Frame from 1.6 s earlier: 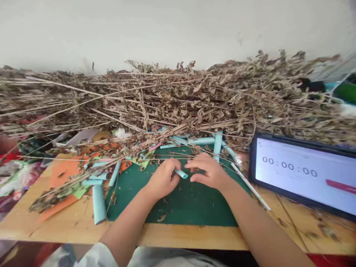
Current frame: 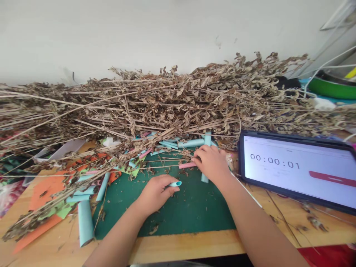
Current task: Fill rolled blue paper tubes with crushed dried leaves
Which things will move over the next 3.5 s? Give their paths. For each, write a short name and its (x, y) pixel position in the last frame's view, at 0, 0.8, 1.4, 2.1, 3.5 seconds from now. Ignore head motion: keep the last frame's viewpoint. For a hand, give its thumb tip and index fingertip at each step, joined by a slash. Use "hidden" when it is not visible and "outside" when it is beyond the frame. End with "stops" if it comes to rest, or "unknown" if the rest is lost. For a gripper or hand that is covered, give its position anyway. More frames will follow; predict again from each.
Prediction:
small rolled blue paper tube: (175, 184) (175, 183) (169, 176) (165, 174) (158, 191)
left hand: (178, 186)/(179, 187) (177, 185)/(178, 184) (173, 180)/(173, 180) (168, 177)/(169, 175) (15, 217)/(102, 142)

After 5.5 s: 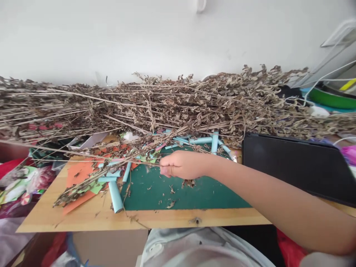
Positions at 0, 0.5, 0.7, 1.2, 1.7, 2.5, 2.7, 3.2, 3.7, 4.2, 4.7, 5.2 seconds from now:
handful of crushed dried leaves: hidden hidden (180, 165) (180, 165) (180, 165) (177, 162) (179, 162) (177, 179) (153, 175) (154, 170) (169, 164) (172, 162)
right hand: (162, 174)/(173, 180) (174, 166)/(169, 160) (195, 172)/(188, 160) (221, 172)/(215, 168) (209, 173)/(211, 174) (189, 166)/(189, 166) (191, 165)/(192, 166) (184, 185)/(177, 174) (201, 224)/(193, 217) (198, 204)/(197, 207) (191, 184)/(188, 186) (189, 159)/(185, 157)

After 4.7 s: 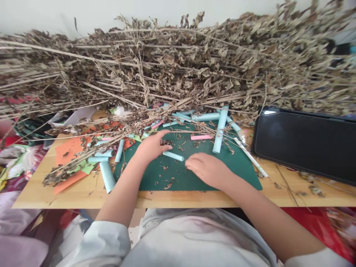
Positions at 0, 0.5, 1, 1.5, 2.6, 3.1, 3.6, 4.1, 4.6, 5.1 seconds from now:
small rolled blue paper tube: (174, 156) (174, 156) (174, 156) (174, 156) (174, 156) (174, 156) (174, 156) (174, 156) (174, 156) (187, 153)
handful of crushed dried leaves: (165, 143) (168, 141) (168, 137) (177, 150) (189, 145) (184, 148) hidden hidden hidden (215, 126)
left hand: (171, 147)/(168, 132) (172, 142)/(167, 134) (175, 137)/(171, 141) (174, 144)/(181, 146) (192, 135)/(180, 148) (180, 128)/(183, 146) unknown
right hand: (190, 166)/(186, 167) (190, 137)/(184, 136) (192, 137)/(187, 135) (180, 157)/(177, 160) (197, 147)/(188, 125) (202, 139)/(191, 121) (177, 163)/(177, 133) (183, 156)/(177, 155) (225, 122)/(227, 141) (212, 134)/(222, 121)

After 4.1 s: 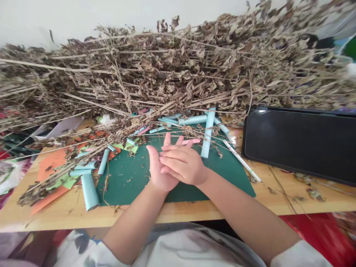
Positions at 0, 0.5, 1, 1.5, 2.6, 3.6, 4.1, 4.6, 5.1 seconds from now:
small rolled blue paper tube: (161, 163) (161, 163) (172, 160) (171, 159) (166, 165) hidden hidden (146, 151) (152, 154)
handful of crushed dried leaves: hidden hidden (195, 131) (190, 137) hidden (173, 152) (175, 149) (202, 139) (184, 144)
left hand: (161, 142)/(173, 136) (170, 149)/(165, 140) (177, 161)/(175, 160) (182, 162)/(179, 148) (181, 162)/(180, 159) (172, 154)/(175, 149) (168, 153)/(174, 142) (160, 145)/(159, 137) (168, 150)/(168, 145)
right hand: (162, 167)/(158, 164) (203, 127)/(209, 147) (192, 140)/(202, 126) (190, 147)/(193, 135) (203, 128)/(207, 146) (174, 141)/(167, 143) (163, 154)/(165, 135) (205, 119)/(200, 134) (181, 134)/(184, 144)

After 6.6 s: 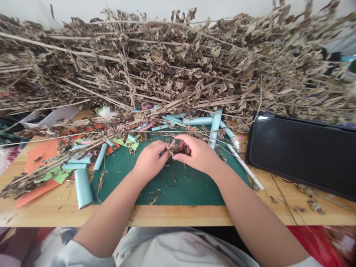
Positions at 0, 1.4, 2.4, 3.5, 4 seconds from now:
left hand: (166, 151)/(171, 153) (169, 147)/(166, 149) (173, 150)/(169, 159) (175, 156)/(179, 143) (169, 150)/(174, 141)
right hand: (174, 157)/(174, 140) (175, 153)/(171, 149) (175, 151)/(173, 152) (176, 147)/(176, 156) (173, 148)/(164, 150)

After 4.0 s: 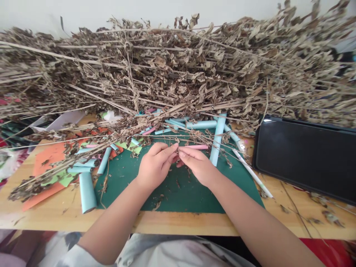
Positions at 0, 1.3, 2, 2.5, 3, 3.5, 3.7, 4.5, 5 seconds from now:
small rolled blue paper tube: hidden hidden (161, 185) (162, 182) (166, 177) (164, 180) (164, 179) (177, 171) (175, 167)
left hand: (172, 155)/(178, 145) (178, 161)/(177, 167) (186, 167)/(182, 168) (184, 160)/(184, 162) (188, 158)/(186, 162) (182, 158)/(179, 163) (181, 158)/(179, 164) (192, 176)/(185, 174) (181, 170)/(179, 173)
right hand: (177, 153)/(168, 155) (174, 166)/(169, 157) (176, 162)/(174, 164) (179, 157)/(179, 160) (179, 152)/(176, 156) (177, 159)/(169, 155) (178, 159)/(170, 157) (185, 166)/(179, 168) (182, 164)/(173, 163)

